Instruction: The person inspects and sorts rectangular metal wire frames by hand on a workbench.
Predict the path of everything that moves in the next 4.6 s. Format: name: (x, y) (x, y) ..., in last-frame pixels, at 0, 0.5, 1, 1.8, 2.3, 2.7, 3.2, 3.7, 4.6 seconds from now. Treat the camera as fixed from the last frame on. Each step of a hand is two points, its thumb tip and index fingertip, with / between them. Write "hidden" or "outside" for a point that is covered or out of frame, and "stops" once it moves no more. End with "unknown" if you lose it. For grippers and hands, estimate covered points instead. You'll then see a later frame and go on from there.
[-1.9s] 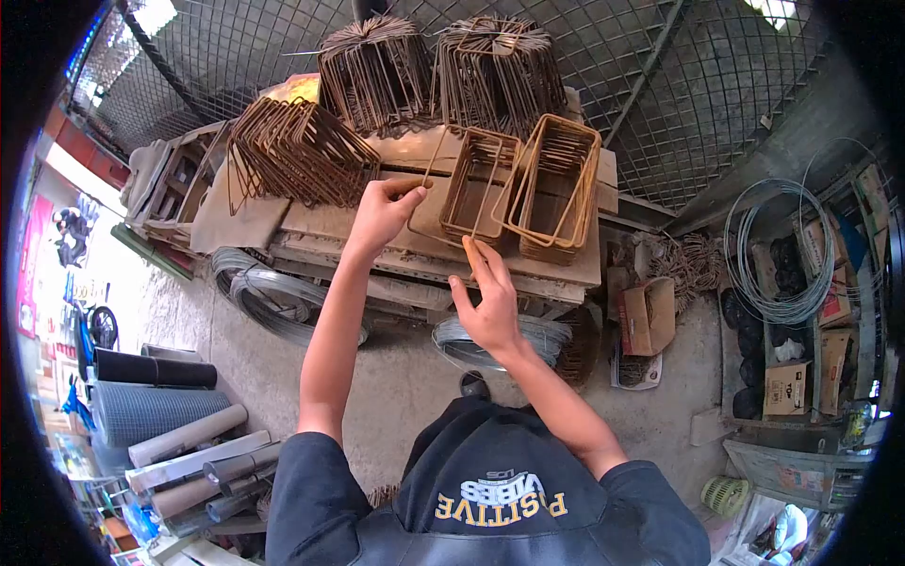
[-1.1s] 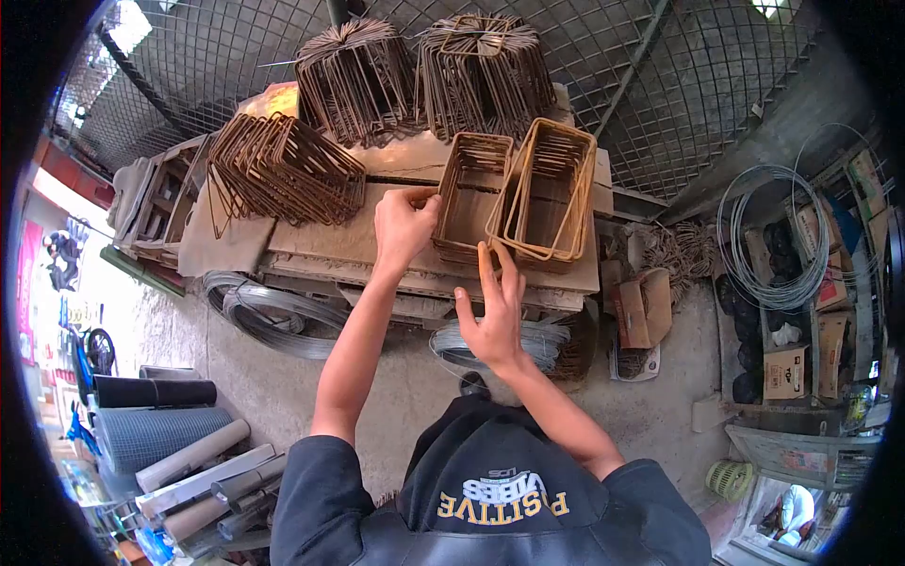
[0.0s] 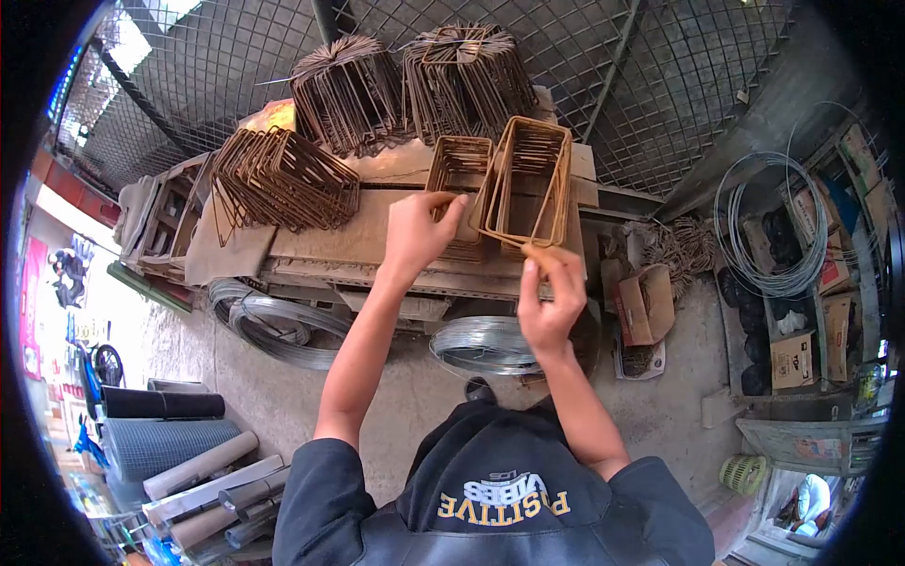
left hand: (461, 197)/(450, 195) (490, 212)/(481, 207) (508, 239)/(491, 208) (507, 249)/(493, 209) (509, 302)/(501, 279) (601, 348)/(599, 335) (611, 360)/(606, 357) (573, 334)/(568, 339) (608, 324)/(601, 322)
right hand: (529, 265)/(529, 248) (548, 235)/(570, 211) (548, 252)/(574, 216) (555, 254)/(575, 224) (617, 301)/(624, 279) (672, 331)/(671, 317) (637, 357)/(634, 353) (593, 333)/(594, 332) (627, 324)/(628, 320)

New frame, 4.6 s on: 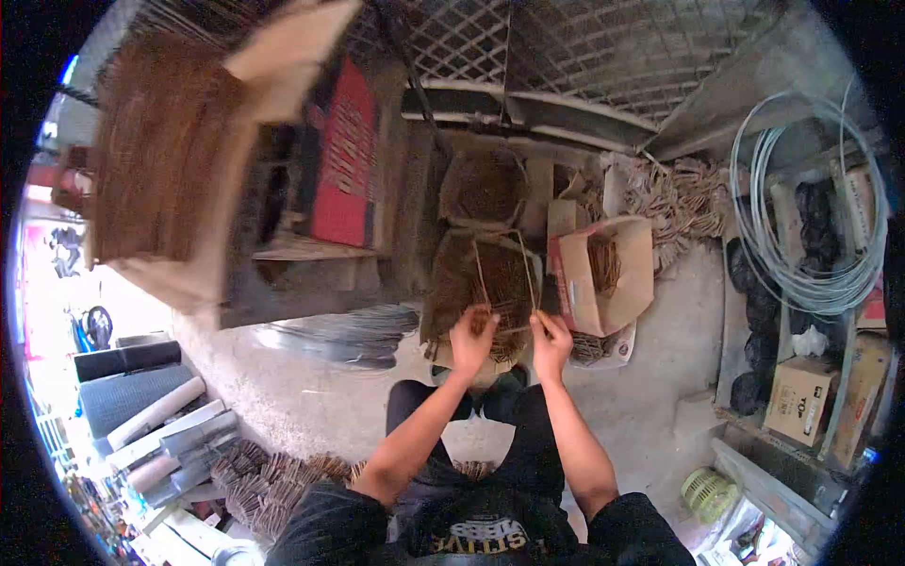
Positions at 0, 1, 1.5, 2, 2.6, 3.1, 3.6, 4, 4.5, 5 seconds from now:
rusty rectangular wire frame: (505, 277) (169, 386) (77, 238) (109, 174) (109, 178) stops
left hand: (493, 316)/(485, 309) (192, 457)/(178, 431) (83, 298)/(83, 275) (99, 208)/(105, 188) (97, 214)/(103, 204) (93, 226)/(102, 221) (100, 311)/(92, 291) (334, 419)/(324, 400) (463, 368)/(463, 362) (492, 299)/(483, 304)
right hand: (533, 318)/(537, 311) (256, 486)/(221, 478) (95, 348)/(85, 335) (88, 263)/(92, 249) (101, 269)/(95, 252) (107, 295)/(98, 264) (213, 389)/(202, 355) (552, 413)/(555, 391) (538, 372)/(537, 365) (518, 294)/(525, 295)

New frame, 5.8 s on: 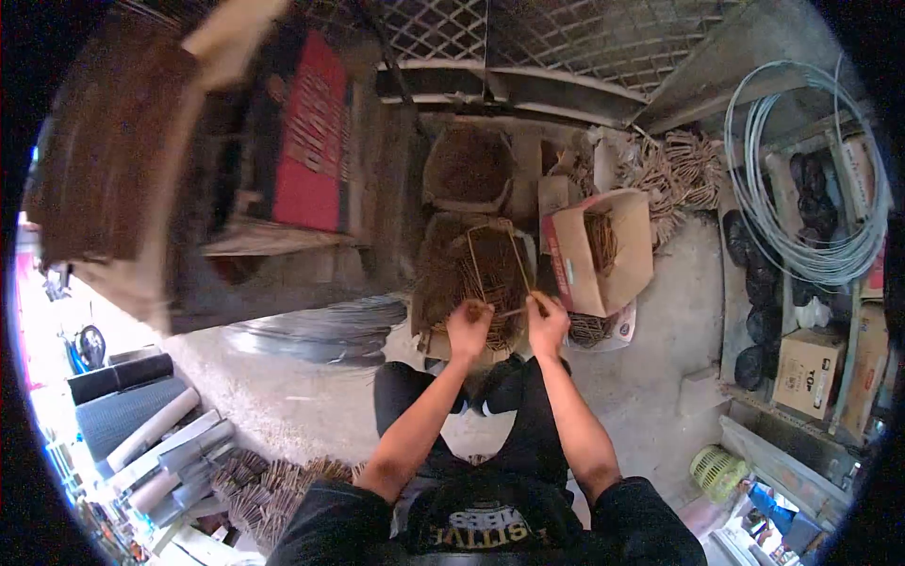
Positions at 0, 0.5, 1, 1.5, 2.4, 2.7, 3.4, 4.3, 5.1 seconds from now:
rusty rectangular wire frame: (499, 269) (503, 319) (195, 394) (47, 297) (67, 177) stops
left hand: (489, 306)/(479, 310) (481, 436)/(465, 406) (226, 501)/(209, 468) (61, 379)/(57, 350) (55, 225)/(61, 201) (58, 227)/(65, 207) (52, 238)/(61, 219) (326, 439)/(321, 420) (475, 293)/(471, 293)
right hand: (529, 299)/(534, 293) (576, 375)/(579, 358) (299, 508)/(299, 479) (74, 401)/(59, 393) (48, 271)/(44, 257) (54, 273)/(50, 256) (60, 296)/(51, 263) (551, 386)/(552, 364) (513, 293)/(514, 290)

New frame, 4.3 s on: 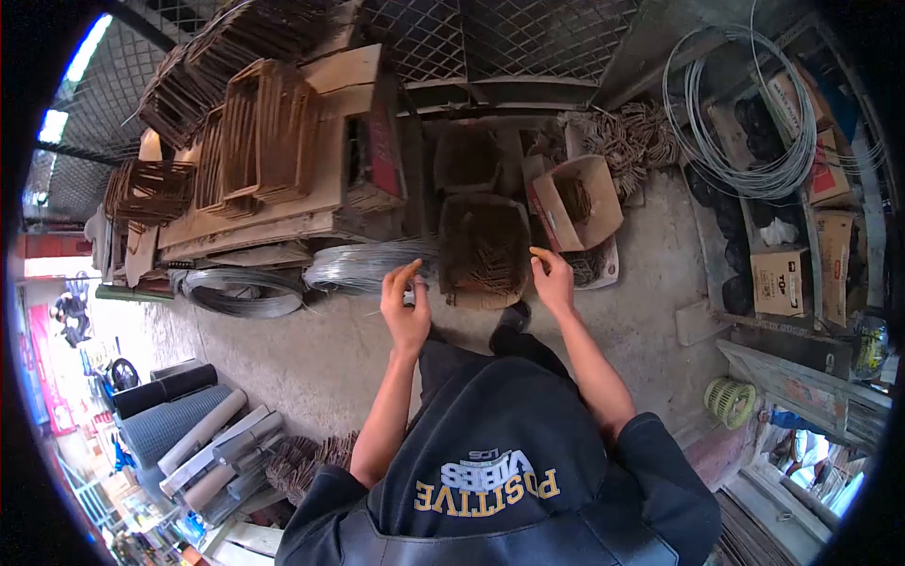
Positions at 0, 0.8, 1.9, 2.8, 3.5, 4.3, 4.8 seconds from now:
rusty rectangular wire frame: hidden hidden (504, 209) (336, 216) (193, 179) (207, 162) (209, 162)
left hand: (418, 278)/(418, 262) (485, 250)/(482, 252) (494, 243)/(488, 243) (326, 289)/(317, 276) (182, 226)/(187, 221) (195, 195)/(200, 193) (195, 196)/(200, 197)
right hand: (535, 259)/(534, 248) (513, 244)/(514, 243) (532, 236)/(534, 232) (383, 272)/(392, 262) (207, 239)/(203, 226) (210, 215)/(212, 202) (213, 235)/(215, 213)

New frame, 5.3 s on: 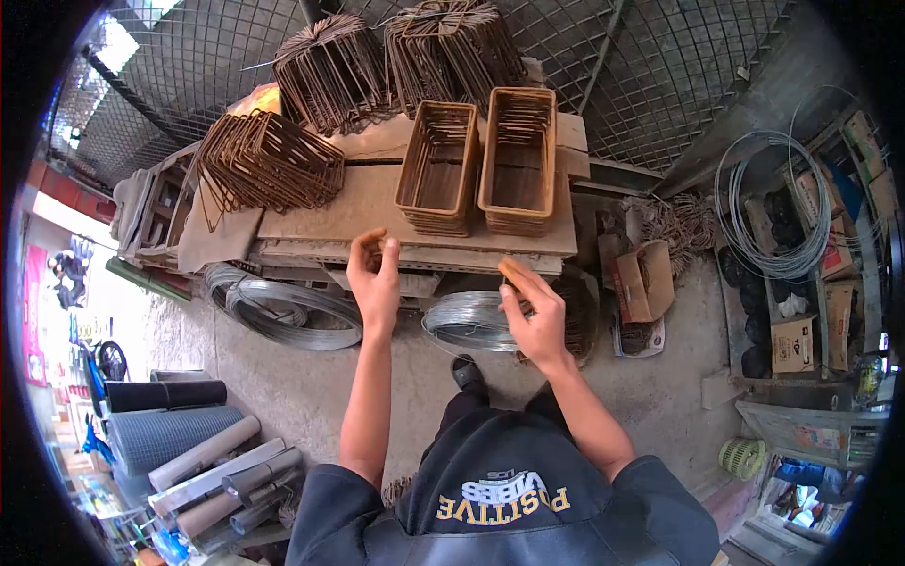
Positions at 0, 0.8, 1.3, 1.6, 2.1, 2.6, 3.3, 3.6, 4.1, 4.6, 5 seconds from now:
rusty rectangular wire frame: hidden hidden hidden hidden hidden hidden (640, 281) (625, 278) (520, 265) (430, 163) (437, 155)
left hand: (392, 238)/(386, 232) (594, 329)/(585, 320) (572, 334)/(571, 333) (569, 318)/(566, 323) (562, 312)/(555, 317) (567, 306)/(562, 311) (649, 324)/(639, 315) (643, 336)/(628, 320) (522, 346)/(506, 322) (393, 224)/(392, 199) (394, 201)/(396, 177)
right hand: (503, 289)/(503, 264) (650, 332)/(647, 323) (601, 331)/(598, 329) (588, 307)/(588, 306) (580, 306)/(582, 306) (585, 306)/(588, 305) (660, 304)/(658, 302) (663, 302)/(660, 293) (578, 333)/(582, 314) (461, 238)/(458, 225) (452, 215)/(452, 208)

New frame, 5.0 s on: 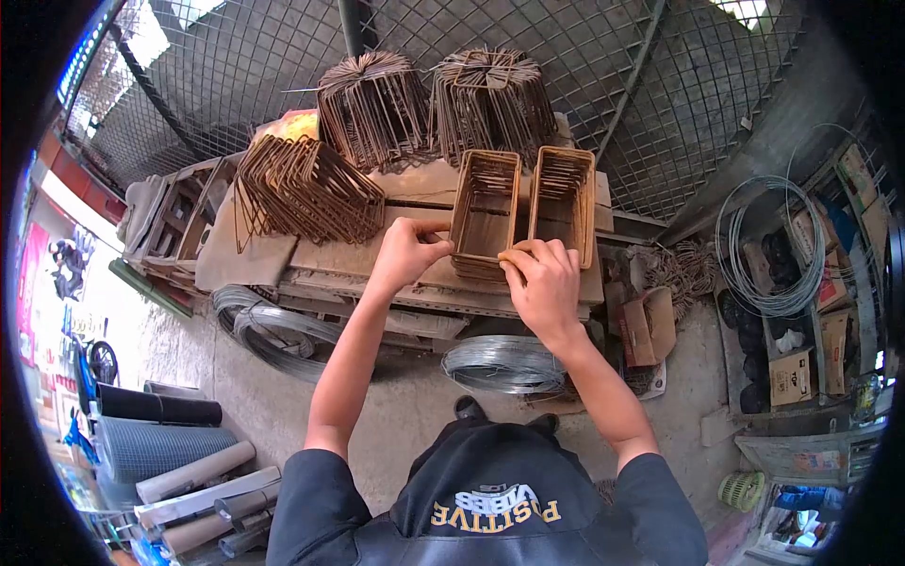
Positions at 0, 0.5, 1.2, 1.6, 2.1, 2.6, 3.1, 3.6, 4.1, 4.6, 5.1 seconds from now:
rusty rectangular wire frame: hidden hidden hidden hidden hidden hidden hidden hidden hidden (595, 334) (664, 336)
left hand: (448, 246)/(447, 222) (447, 245)/(445, 221) (459, 262)/(448, 224) (459, 258)/(450, 220) (467, 302)/(444, 272) (586, 376)/(575, 358) (615, 377)/(612, 370) (576, 359)/(569, 364) (564, 358)/(554, 359) (591, 353)/(586, 353) (660, 370)/(651, 361)
right hand: (507, 263)/(506, 257) (506, 265)/(506, 258) (507, 266)/(505, 258) (506, 266)/(503, 258) (595, 314)/(597, 299) (677, 362)/(678, 352) (643, 373)/(639, 368) (593, 358)/(594, 358) (582, 351)/(585, 348) (607, 346)/(608, 344) (668, 361)/(666, 356)

